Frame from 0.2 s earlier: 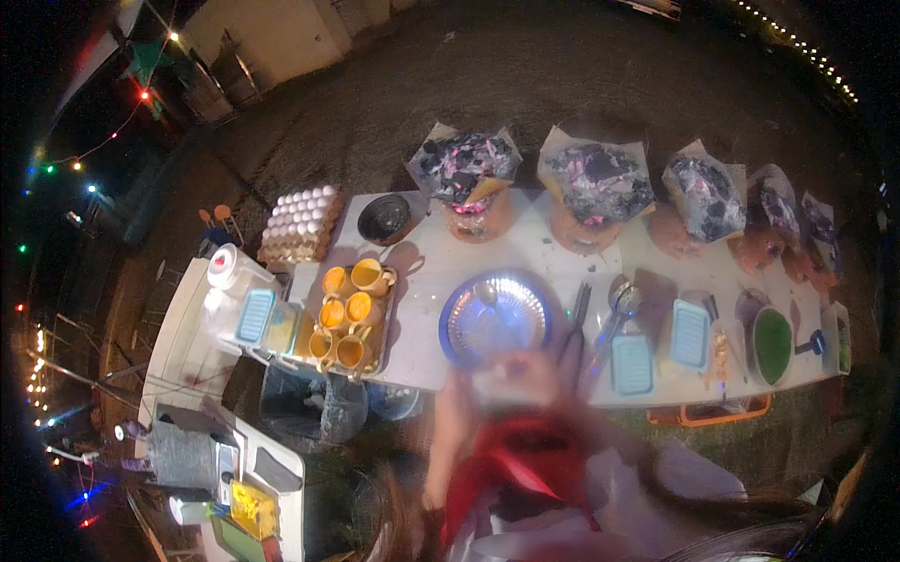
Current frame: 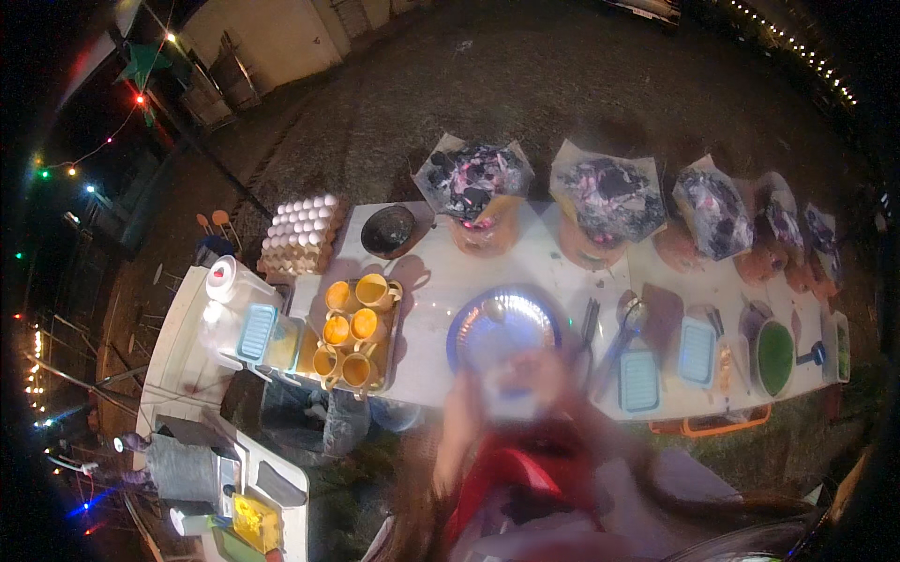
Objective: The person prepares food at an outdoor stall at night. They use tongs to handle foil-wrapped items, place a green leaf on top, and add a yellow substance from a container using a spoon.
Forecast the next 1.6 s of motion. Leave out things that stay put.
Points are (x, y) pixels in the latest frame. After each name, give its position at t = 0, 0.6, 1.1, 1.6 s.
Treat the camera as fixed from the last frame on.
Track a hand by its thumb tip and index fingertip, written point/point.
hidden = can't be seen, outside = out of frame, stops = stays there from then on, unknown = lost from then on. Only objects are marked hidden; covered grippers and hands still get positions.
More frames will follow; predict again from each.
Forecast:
left hand: (475, 375)/(476, 377) (382, 359)/(388, 357) (365, 348)/(374, 351) (372, 348)/(376, 347)
right hand: (504, 378)/(509, 371) (447, 66)/(463, 69) outside (446, 56)/(453, 66)

